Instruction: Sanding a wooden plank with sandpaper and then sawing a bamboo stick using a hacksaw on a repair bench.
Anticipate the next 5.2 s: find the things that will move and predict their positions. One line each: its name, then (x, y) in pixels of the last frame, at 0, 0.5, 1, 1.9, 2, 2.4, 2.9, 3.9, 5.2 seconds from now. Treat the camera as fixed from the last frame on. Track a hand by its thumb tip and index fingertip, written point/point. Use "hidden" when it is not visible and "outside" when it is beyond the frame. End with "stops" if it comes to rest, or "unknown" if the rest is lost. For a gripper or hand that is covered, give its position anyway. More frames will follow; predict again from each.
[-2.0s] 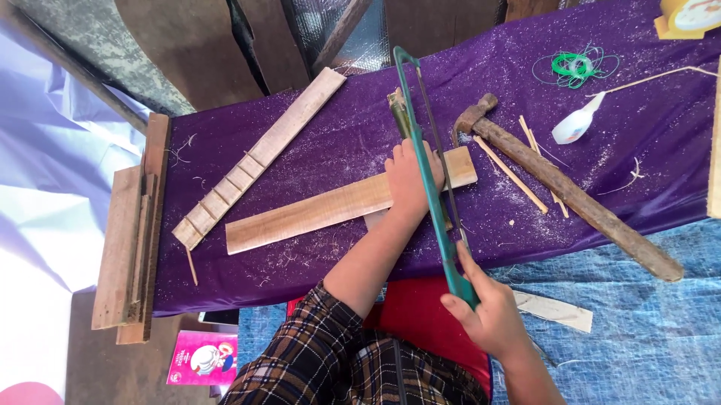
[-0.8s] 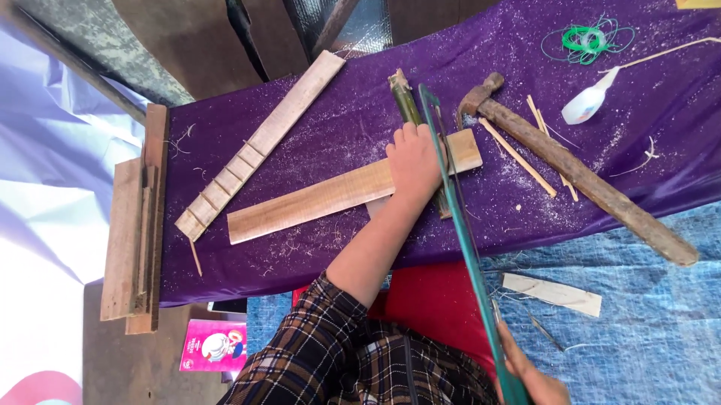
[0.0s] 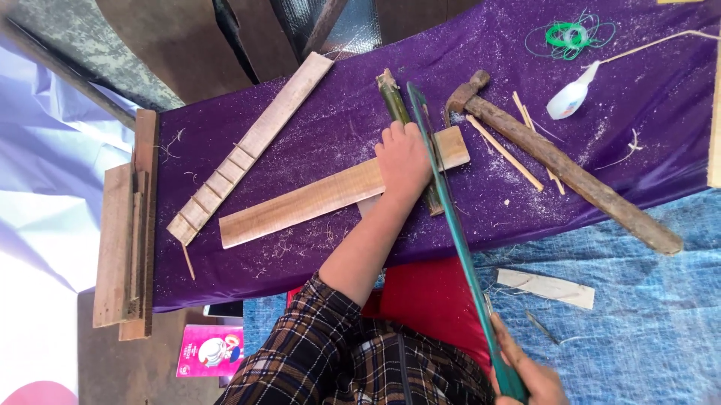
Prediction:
green-framed hacksaw: (460, 239) (432, 171) (434, 188) (429, 173) (423, 157) (443, 217) (426, 173) (428, 181) (431, 174)
right hand: (494, 390)/(498, 314) (459, 286)/(462, 234) (454, 305)/(461, 248) (451, 291)/(458, 237) (442, 273)/(452, 221) (475, 357)/(477, 284) (446, 291)/(456, 248) (442, 302)/(453, 256) (450, 281)/(457, 237)

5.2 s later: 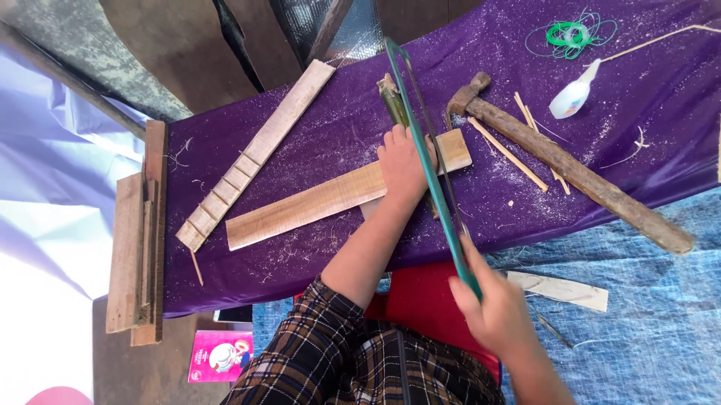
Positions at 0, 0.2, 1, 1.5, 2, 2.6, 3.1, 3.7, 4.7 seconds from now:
green-framed hacksaw: (434, 173) (420, 140) (423, 155) (450, 212) (426, 115) (466, 206) (430, 115) (471, 219) (465, 208)
right hand: (456, 281)/(462, 236) (429, 238)/(442, 204) (436, 261)/(448, 217) (480, 337)/(482, 283) (466, 217)/(457, 194) (523, 333)/(500, 308) (473, 226)/(457, 207) (526, 352)/(512, 316) (521, 344)/(504, 304)

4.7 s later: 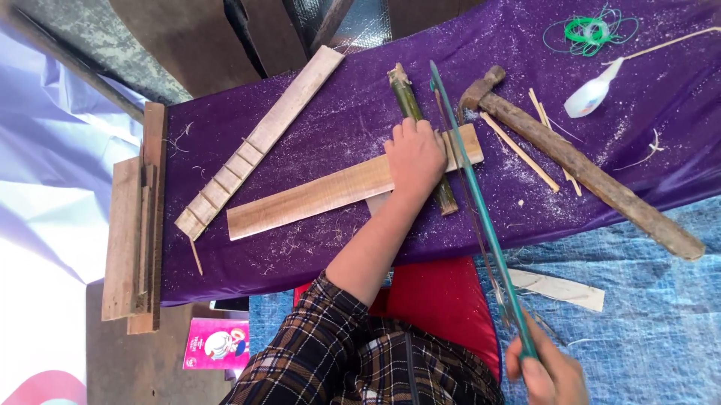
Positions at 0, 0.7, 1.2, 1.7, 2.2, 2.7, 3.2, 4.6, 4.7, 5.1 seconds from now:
green-framed hacksaw: (477, 209) (454, 215) (438, 134) (446, 224) (443, 189) (449, 214) (524, 204) (512, 174) (503, 180) (471, 211)
left hand: (434, 130)/(428, 143) (439, 132)/(425, 138) (436, 140)/(421, 141) (437, 131)/(425, 138) (436, 135)/(424, 136) (436, 135)/(424, 141) (431, 132)/(424, 143) (413, 197)/(401, 142) (428, 180)/(417, 136) (437, 132)/(433, 140)
right hand: (529, 350)/(512, 308) (470, 345)/(480, 289) (454, 247)/(459, 209) (443, 364)/(468, 307) (457, 315)/(466, 263) (464, 347)/(477, 287) (526, 369)/(527, 374) (548, 327)/(543, 278) (528, 337)/(530, 279) (480, 364)/(505, 292)

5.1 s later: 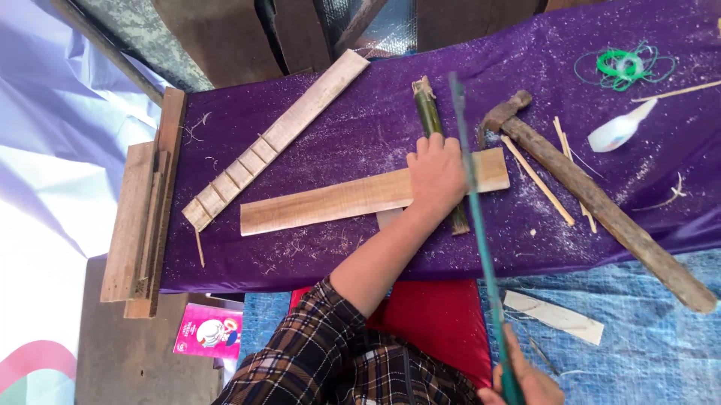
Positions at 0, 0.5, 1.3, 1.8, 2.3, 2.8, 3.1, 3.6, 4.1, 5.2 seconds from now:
green-framed hacksaw: (481, 234) (471, 246) (465, 218) (472, 237) (471, 239) (463, 208) (469, 237) (470, 219) (463, 174) (468, 210)
right hand: (474, 391)/(508, 320) outside/(493, 338) (453, 350)/(481, 294) (462, 378)/(495, 316) (465, 378)/(495, 317) (451, 338)/(478, 283) (460, 379)/(490, 317) (465, 350)/(484, 291) (459, 297)/(479, 246) (462, 343)/(481, 288)

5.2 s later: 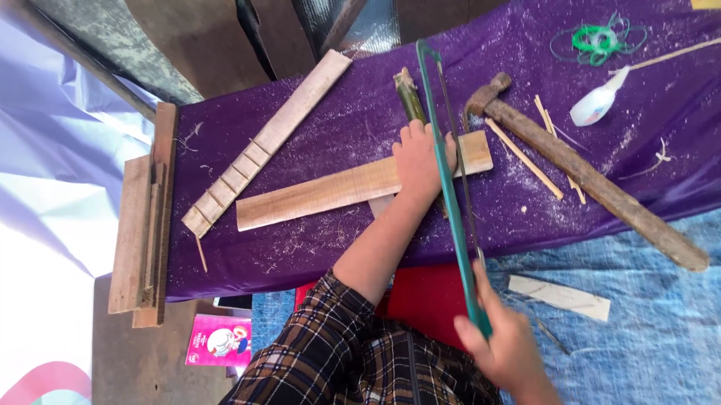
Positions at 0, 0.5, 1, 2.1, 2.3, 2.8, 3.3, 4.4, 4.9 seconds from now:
green-framed hacksaw: (456, 189) (449, 163) (465, 229) (453, 193) (439, 140) (465, 230) (444, 147) (453, 197) (441, 143)
right hand: (460, 317)/(475, 263) (457, 285)/(471, 235) (478, 370)/(499, 308) (458, 312)/(476, 257) (442, 246)/(458, 204) (479, 371)/(499, 304) (454, 256)/(469, 208) (464, 321)/(476, 263) (444, 250)/(463, 205)

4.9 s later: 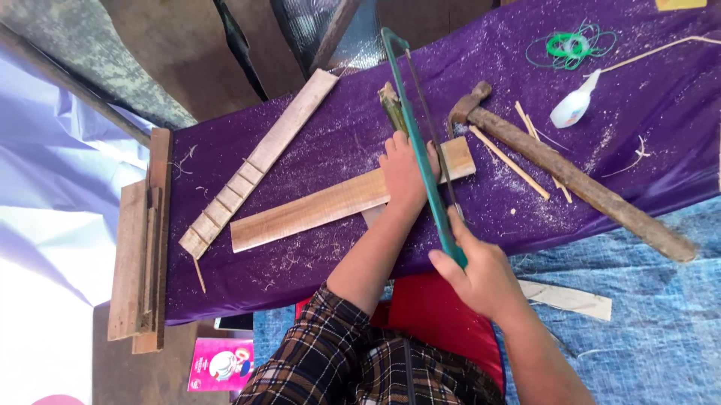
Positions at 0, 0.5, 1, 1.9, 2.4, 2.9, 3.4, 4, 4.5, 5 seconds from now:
green-framed hacksaw: (427, 152) (451, 226) (425, 158) (427, 154) (453, 230) (455, 234) (460, 254) (446, 217) (459, 248) (436, 186)
right hand: (437, 256)/(453, 210) (464, 357)/(482, 293) (431, 269)/(449, 222) (441, 257)/(454, 212) (465, 384)/(486, 294) (482, 362)/(491, 317) outside/(493, 341) (468, 351)/(478, 291) (468, 393)/(489, 323) (451, 303)/(463, 252)

